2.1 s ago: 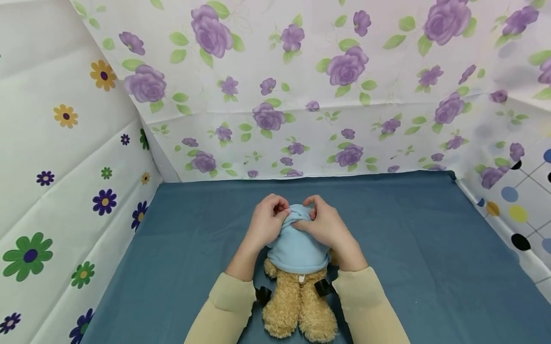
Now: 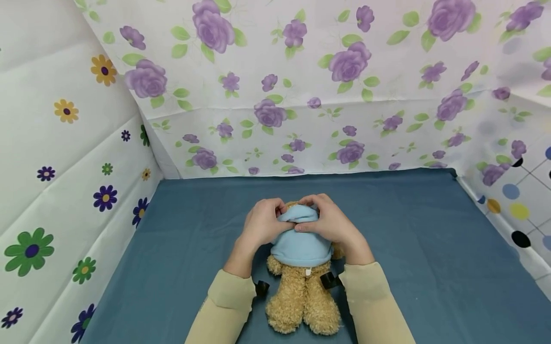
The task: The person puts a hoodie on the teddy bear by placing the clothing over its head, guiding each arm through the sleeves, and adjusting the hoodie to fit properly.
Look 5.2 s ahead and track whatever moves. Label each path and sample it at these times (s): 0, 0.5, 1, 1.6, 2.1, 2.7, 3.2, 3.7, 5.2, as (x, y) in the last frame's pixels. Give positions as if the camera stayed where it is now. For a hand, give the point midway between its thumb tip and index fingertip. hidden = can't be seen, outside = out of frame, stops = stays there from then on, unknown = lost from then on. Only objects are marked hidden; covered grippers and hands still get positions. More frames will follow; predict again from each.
tan teddy bear: (302, 274) (300, 277) (300, 268) (301, 285) (300, 252) (300, 252) (304, 242) (285, 239) (329, 242)
light blue hoodie: (300, 240) (299, 244) (299, 241) (300, 256) (301, 225) (303, 224) (310, 213) (300, 211) (327, 216)
left hand: (288, 219) (287, 222) (282, 227) (281, 236) (283, 217) (275, 244) (280, 227) (277, 218) (305, 224)
right hand: (292, 212) (297, 221) (305, 224) (307, 238) (315, 216) (324, 203) (332, 197) (337, 196) (342, 228)

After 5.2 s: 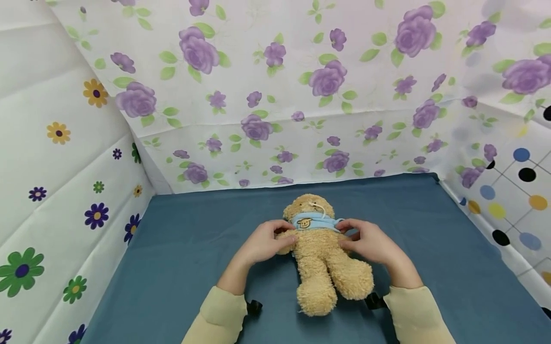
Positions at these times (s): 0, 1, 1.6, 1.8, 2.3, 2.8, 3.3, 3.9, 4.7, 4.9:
tan teddy bear: (318, 248) (302, 253) (297, 258) (294, 257) (300, 259) (294, 262) stops
light blue hoodie: (315, 223) (306, 230) (304, 236) stops
left hand: (293, 231) (298, 238) (291, 243) (288, 238) (289, 243) (288, 233) (292, 235) stops
right hand: (330, 234) (311, 245) (306, 249) (305, 247) (310, 240) (306, 237) (304, 234) (305, 235) stops

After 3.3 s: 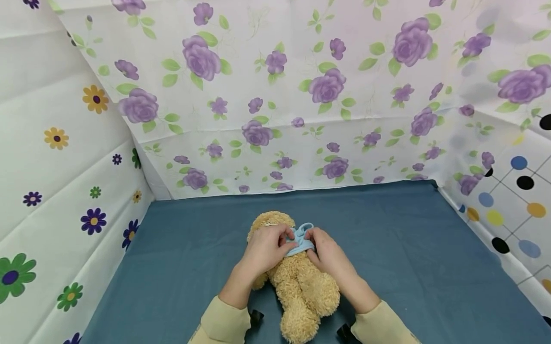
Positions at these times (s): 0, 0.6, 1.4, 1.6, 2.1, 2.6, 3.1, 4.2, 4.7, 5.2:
right hand: (304, 240) (305, 241) (307, 240) (308, 243) (307, 250) (309, 231) (306, 237) (308, 233) (315, 231) unknown

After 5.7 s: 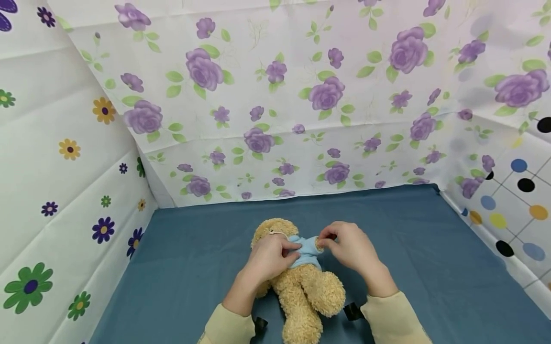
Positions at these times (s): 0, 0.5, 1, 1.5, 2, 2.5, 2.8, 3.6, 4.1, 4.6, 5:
tan teddy bear: (295, 274) (295, 275) (295, 275) (295, 275) (295, 272) (295, 272) (303, 266) stops
light blue hoodie: (306, 251) (306, 251) (304, 251) (303, 251) (298, 248) (286, 248) (294, 242) stops
left hand: (298, 248) (296, 250) (286, 252) (286, 251) (278, 248) (268, 260) (270, 246) (276, 244) (276, 245) (275, 250) (275, 252)
right hand: (314, 240) (323, 231) (323, 232) (321, 234) (308, 235) (292, 252) (305, 249) (294, 245) stops

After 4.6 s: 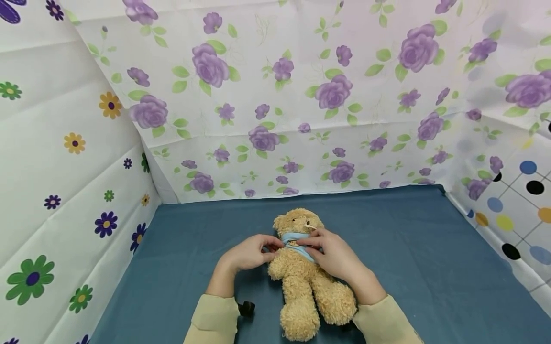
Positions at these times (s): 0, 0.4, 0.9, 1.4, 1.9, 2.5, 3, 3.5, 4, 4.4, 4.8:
left hand: (279, 248) (279, 251) (281, 256) (281, 257) (275, 258) (278, 253) (269, 246) (265, 241) (268, 251) stops

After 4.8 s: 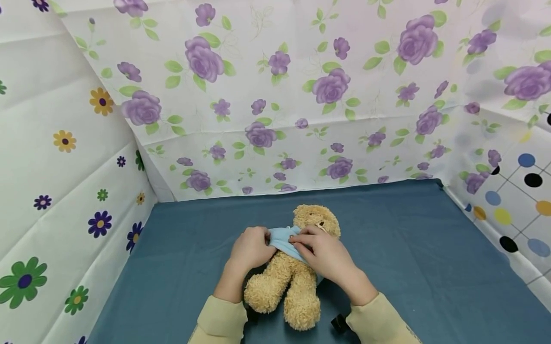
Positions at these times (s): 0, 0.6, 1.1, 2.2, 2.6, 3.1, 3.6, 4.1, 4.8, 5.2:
tan teddy bear: (294, 264) (294, 263) (305, 269) stops
left hand: (266, 245) (263, 242) (255, 232) (268, 244) (270, 238) (273, 241) (272, 244) (266, 241) stops
right hand: (288, 242) (288, 243) (293, 244) (291, 248) (291, 245) (291, 246) (295, 248) (302, 251) (292, 248) (292, 248)

